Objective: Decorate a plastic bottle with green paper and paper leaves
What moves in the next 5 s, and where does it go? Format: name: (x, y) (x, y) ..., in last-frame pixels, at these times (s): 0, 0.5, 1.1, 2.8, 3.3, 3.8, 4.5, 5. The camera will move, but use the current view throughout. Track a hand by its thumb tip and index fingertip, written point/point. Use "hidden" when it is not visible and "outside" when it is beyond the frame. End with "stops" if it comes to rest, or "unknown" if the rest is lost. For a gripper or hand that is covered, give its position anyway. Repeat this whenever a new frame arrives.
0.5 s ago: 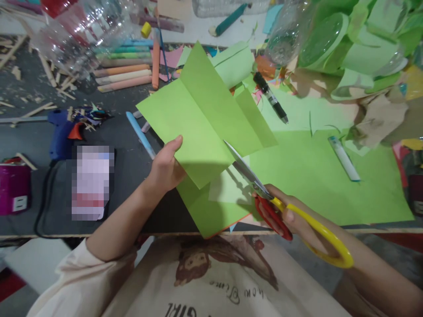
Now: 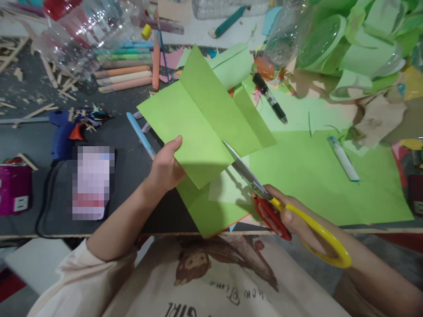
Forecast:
lime green folded paper sheet: (202, 123) (201, 123) (200, 122) (209, 133) (210, 133) (212, 146) (210, 148) (211, 154)
red and yellow handled scissors: (268, 196) (266, 196) (263, 195) hidden hidden (259, 193) (251, 189) (255, 192)
left hand: (179, 134)/(195, 140) (182, 134)/(196, 138) (182, 135)/(199, 137) (196, 146)/(209, 154) (197, 147)/(206, 152) (202, 147)/(197, 135) (203, 152)/(198, 136) (205, 153)/(201, 139)

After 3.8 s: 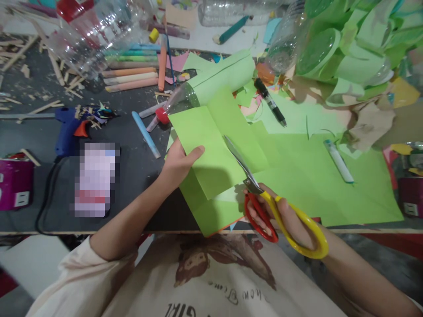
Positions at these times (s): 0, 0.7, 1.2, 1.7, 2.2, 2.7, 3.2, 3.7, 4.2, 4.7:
lime green folded paper sheet: (215, 145) (213, 147) (214, 153) (219, 165) (219, 165) (215, 157) (217, 164) (216, 164) (211, 162) (202, 150)
left hand: (205, 146)/(201, 134) (206, 152)/(201, 136) (208, 153)/(204, 139) (220, 164)/(215, 153) (220, 165)/(215, 152) (211, 151)/(208, 141) (217, 160)/(214, 158) (216, 158)/(212, 151) (208, 151)/(205, 139) (200, 141)/(195, 135)
right hand: (280, 202)/(254, 212) (264, 194)/(242, 199) (272, 203)/(244, 203) (275, 206)/(238, 195) (261, 205)/(239, 194) unknown

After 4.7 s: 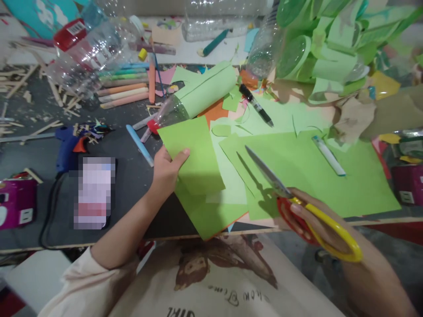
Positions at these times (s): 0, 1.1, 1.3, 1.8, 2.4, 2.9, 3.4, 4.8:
lime green folded paper sheet: (194, 156) (207, 156) (212, 147) (208, 152) (222, 153) (213, 164) stops

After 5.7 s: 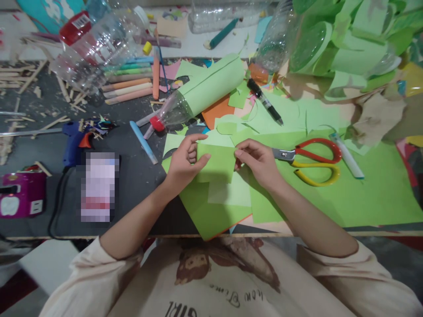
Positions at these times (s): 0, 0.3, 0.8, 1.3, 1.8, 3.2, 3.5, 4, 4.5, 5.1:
lime green folded paper sheet: (216, 163) (220, 159) (226, 156) (226, 156) (223, 157) (224, 159) (226, 158) (214, 149) (220, 152) (218, 153)
left hand: (210, 156)/(208, 141) (207, 152)/(199, 133) (205, 154)/(203, 151) (205, 153)/(209, 152) (203, 155)/(214, 142) (205, 163)/(208, 138) (209, 160)/(211, 145) (201, 145)/(186, 124) (205, 149)/(204, 146) (215, 166)/(219, 146)
right hand: (232, 151)/(236, 156) (237, 146)/(242, 152) (244, 140)/(247, 147) (245, 141)/(248, 147) (244, 143)/(247, 149) (232, 159)/(237, 162) (236, 153)/(249, 164) (233, 156)/(245, 150) (226, 162)/(221, 156) (235, 153)/(245, 121)

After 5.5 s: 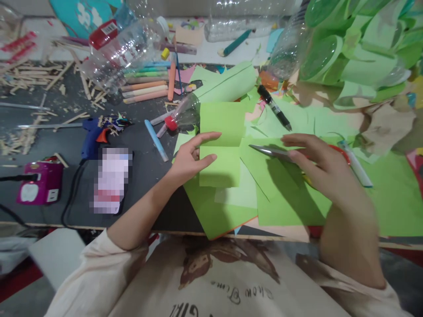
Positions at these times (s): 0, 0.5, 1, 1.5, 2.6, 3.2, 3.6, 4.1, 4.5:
lime green folded paper sheet: (221, 145) (222, 148) (225, 150) (228, 154) stops
red and yellow handled scissors: (297, 158) (299, 160) (312, 160) (306, 176) (294, 173) stops
left hand: (218, 157)/(220, 137) (219, 159)/(223, 140) (221, 163)/(223, 143) (225, 166)/(225, 143) (227, 169)/(227, 147) stops
right hand: (286, 152)/(280, 141) (318, 172)/(299, 153) (308, 169)/(304, 156) (302, 195)/(300, 174) (290, 192)/(283, 169) (288, 191)/(283, 169) (288, 191)/(283, 170) stops

